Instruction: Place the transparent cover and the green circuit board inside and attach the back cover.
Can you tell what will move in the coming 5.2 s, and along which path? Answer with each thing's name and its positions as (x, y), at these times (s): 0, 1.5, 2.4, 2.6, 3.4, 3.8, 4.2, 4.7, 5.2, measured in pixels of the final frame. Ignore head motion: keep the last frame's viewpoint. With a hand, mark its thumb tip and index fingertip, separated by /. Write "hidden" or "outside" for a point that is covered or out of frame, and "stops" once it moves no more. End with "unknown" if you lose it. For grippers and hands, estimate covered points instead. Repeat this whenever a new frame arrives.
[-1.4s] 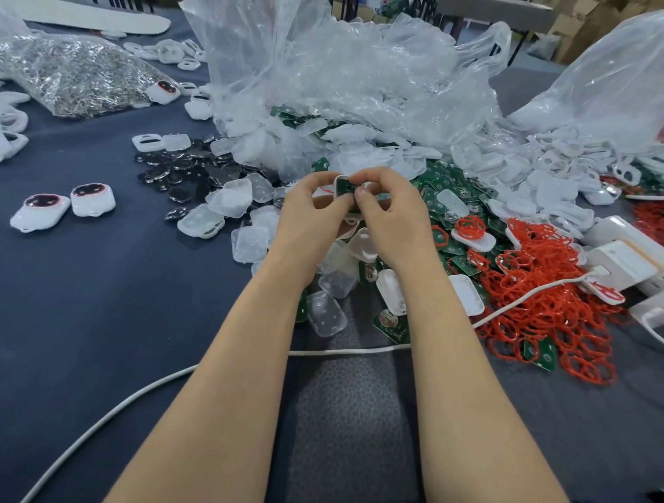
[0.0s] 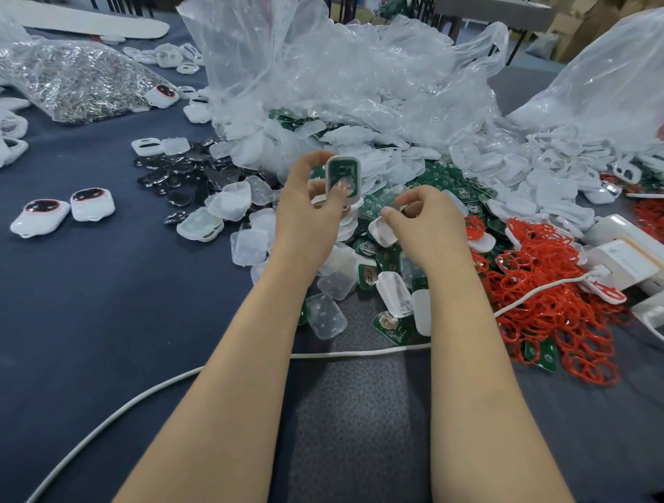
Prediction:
white casing with red-ringed black face and circuit board: (343, 178) (316, 173) (331, 177) (338, 182) (343, 197) (342, 196) (351, 198) (355, 203) (363, 199)
white back cover: (383, 230) (327, 173) (352, 180) (353, 185) (348, 193) (346, 194) (354, 197) (358, 201) (365, 196)
left hand: (342, 183)/(340, 159) (326, 181)/(318, 164) (331, 183)/(333, 162) (331, 184)/(344, 168) (334, 187)/(342, 182) (333, 186)/(337, 178) (355, 197)/(355, 180) (358, 198)/(360, 181) (371, 203)/(367, 171)
right hand: (383, 206)/(395, 200) (332, 184)/(335, 160) (357, 180)/(362, 161) (358, 182)/(362, 165) (353, 186)/(350, 168) (349, 189)/(350, 169) (368, 181)/(361, 179) (369, 187)/(366, 186) (380, 178)/(368, 181)

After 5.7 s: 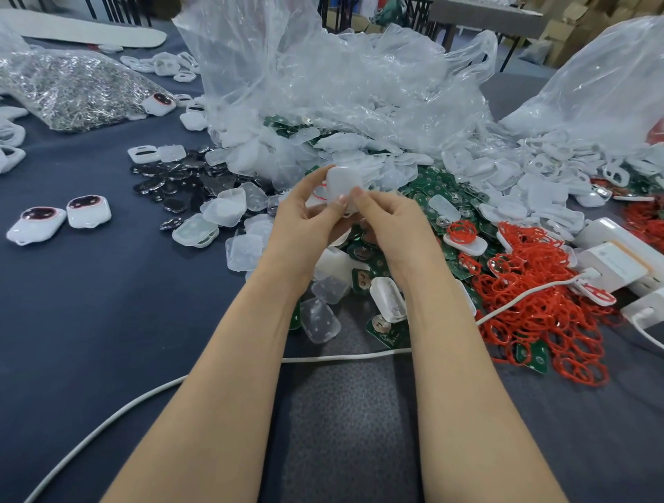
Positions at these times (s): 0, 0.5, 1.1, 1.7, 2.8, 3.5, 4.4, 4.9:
white casing with red-ringed black face and circuit board: (342, 189) (342, 185) (348, 192) (346, 180) (342, 193) (343, 192) (350, 195) (137, 181)
left hand: (345, 196)/(339, 168) (332, 192)/(335, 162) (338, 185)/(344, 174) (319, 161)/(338, 188) (310, 176)/(334, 181) (342, 196)/(344, 181) (339, 188)/(344, 173) (138, 177)/(141, 168)
right hand: (353, 185)/(341, 199) (345, 185)/(334, 199) (353, 180)/(340, 171) (350, 168)/(341, 161) (351, 184)/(345, 186) (343, 184)/(342, 182) (353, 187)/(350, 182) (170, 179)/(165, 179)

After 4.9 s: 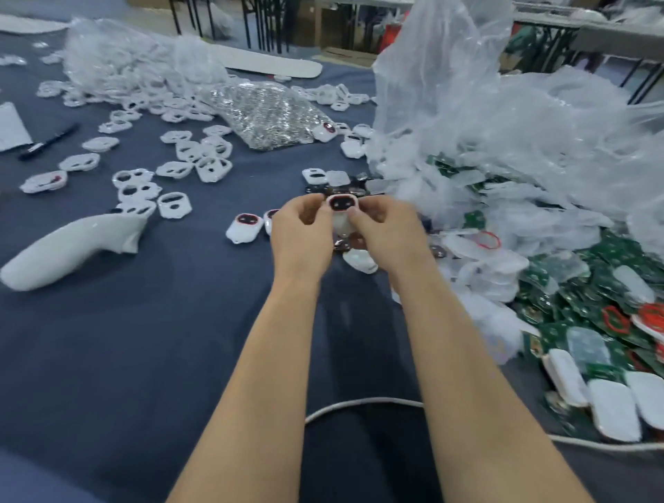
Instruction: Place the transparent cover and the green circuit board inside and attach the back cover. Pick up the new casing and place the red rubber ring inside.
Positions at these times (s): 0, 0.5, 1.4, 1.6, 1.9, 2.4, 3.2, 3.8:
white casing with red-ringed black face and circuit board: (341, 213) (302, 228) stops
green circuit board with transparent cover: hidden hidden hidden hidden (536, 254) (538, 245) (495, 261) hidden
left hand: (329, 204)/(332, 197) (231, 207)/(228, 188) (454, 230)/(459, 223) (443, 220)/(448, 218) (441, 227)/(445, 222) (497, 239)/(496, 237) (493, 239)/(501, 230) (368, 190)/(365, 180)
right hand: (350, 209)/(347, 208) (318, 220)/(320, 220) (493, 290)/(509, 264) (511, 280)/(517, 246) (544, 262)/(542, 253) (553, 248)/(547, 243) (531, 248)/(523, 235) (420, 243)/(420, 237)

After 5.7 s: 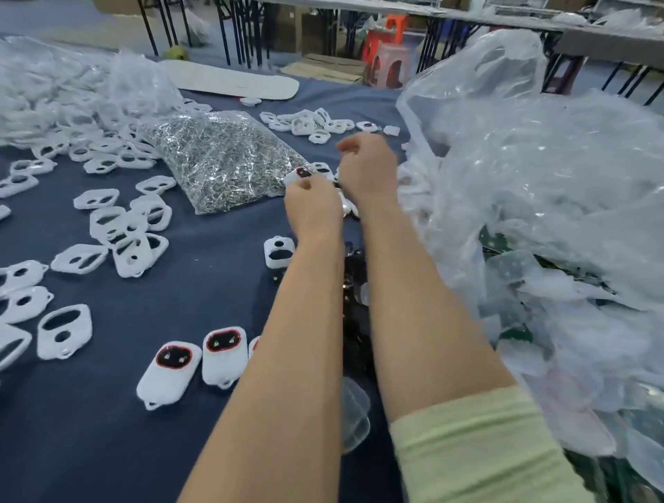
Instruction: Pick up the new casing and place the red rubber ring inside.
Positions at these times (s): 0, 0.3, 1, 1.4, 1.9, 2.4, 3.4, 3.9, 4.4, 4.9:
small bunch of white casings: hidden hidden hidden (314, 249) (316, 241) (334, 226) (437, 336) (437, 336) hidden hidden
handful of white casing frames: (127, 234) (127, 234) (127, 234) (127, 234) (127, 234) (127, 234) (113, 239) (104, 215) (355, 228) (366, 360)
left hand: (316, 183)/(330, 186) (320, 133)/(322, 142) (295, 154)/(305, 162) (296, 219)/(287, 217) (285, 239)/(271, 222) (305, 194)/(303, 183) (62, 257)/(27, 261) (64, 215)/(93, 208) (342, 235)/(355, 230) (492, 335)/(485, 307)
right hand: (353, 159)/(340, 144) (315, 143)/(316, 148) (310, 219)/(331, 224) (313, 230)/(308, 222) (306, 249)/(322, 249) (327, 197)/(333, 214) (101, 246)/(119, 237) (86, 225)/(104, 230) (370, 248)/(359, 225) (556, 343)/(539, 322)

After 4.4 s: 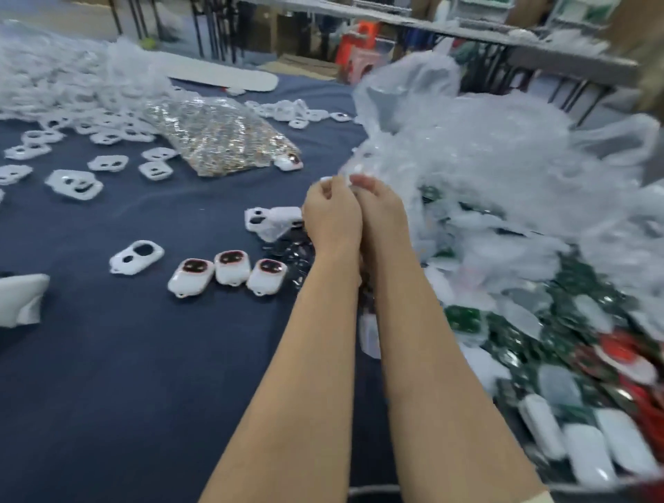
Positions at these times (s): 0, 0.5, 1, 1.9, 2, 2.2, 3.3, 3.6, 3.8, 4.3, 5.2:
handful of white casing frames: (340, 184) (352, 289) stops
empty white casing frame: hidden (462, 244) (522, 289) (497, 296) (478, 291) (453, 286) (491, 284) (492, 272) (492, 279) (497, 283) (498, 288)
red rubber ring: hidden hidden outside (640, 338) (611, 318) (580, 316) (537, 313) (534, 312) (535, 322) (533, 318) (536, 323)
left hand: (332, 183)/(341, 180) (431, 235)/(428, 222) (537, 284)/(532, 318) (495, 287)/(508, 281) (473, 281)/(489, 279) (448, 274)/(456, 280) (480, 269)/(499, 296) (478, 268)/(506, 287) (478, 274)/(507, 293) (495, 291)/(497, 286) (508, 294)/(503, 297)
right hand: (352, 194)/(344, 180) (472, 243)/(462, 232) (506, 296)/(523, 316) (630, 303)/(613, 297) (605, 292)/(592, 288) (570, 291)/(560, 292) (500, 287)/(495, 278) (503, 285)/(509, 286) (505, 289)/(508, 288) (511, 294)/(509, 291) (507, 293)/(506, 294)

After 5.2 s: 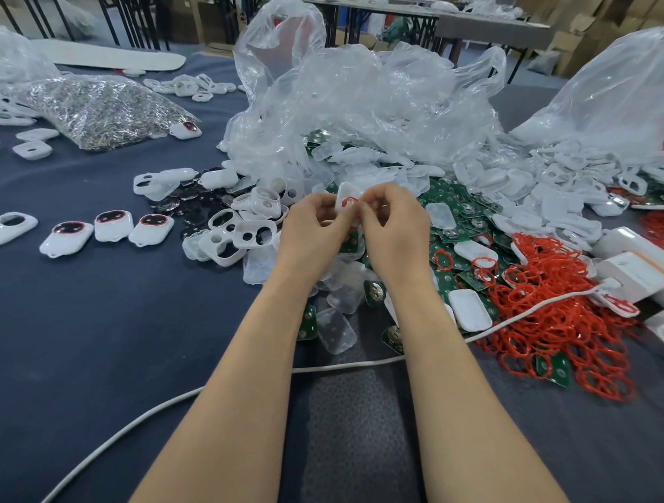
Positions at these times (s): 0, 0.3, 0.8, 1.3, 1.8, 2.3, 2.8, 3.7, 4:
empty white casing frame: (350, 198) (348, 199) (348, 202) (343, 202) (352, 196) (341, 192) (345, 190) (358, 195) (315, 192)
red rubber ring: (350, 204) (348, 206) (350, 210) (345, 211) (352, 204) (342, 200) (346, 200) (329, 200) (323, 200)
left hand: (356, 200)/(355, 205) (355, 203)/(347, 203) (333, 196)/(344, 204) (348, 205)/(343, 206) (346, 203)/(349, 203) (346, 205)/(335, 198) (345, 203)/(338, 198) (359, 189)/(356, 179) (308, 181)/(315, 179)
right hand: (360, 202)/(359, 203) (361, 204)/(358, 204) (361, 206)/(358, 206) (355, 207)/(354, 205) (360, 195)/(351, 207) (354, 203)/(339, 203) (357, 201)/(343, 203) (375, 184)/(366, 186) (379, 200)/(363, 189)

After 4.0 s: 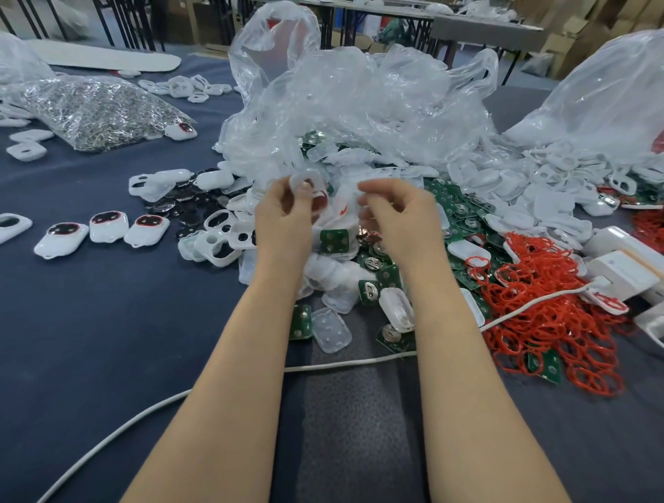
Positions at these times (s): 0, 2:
left hand: (302, 181)/(310, 179) (346, 76)/(352, 86)
right hand: (373, 200)/(357, 189) (383, 124)/(380, 123)

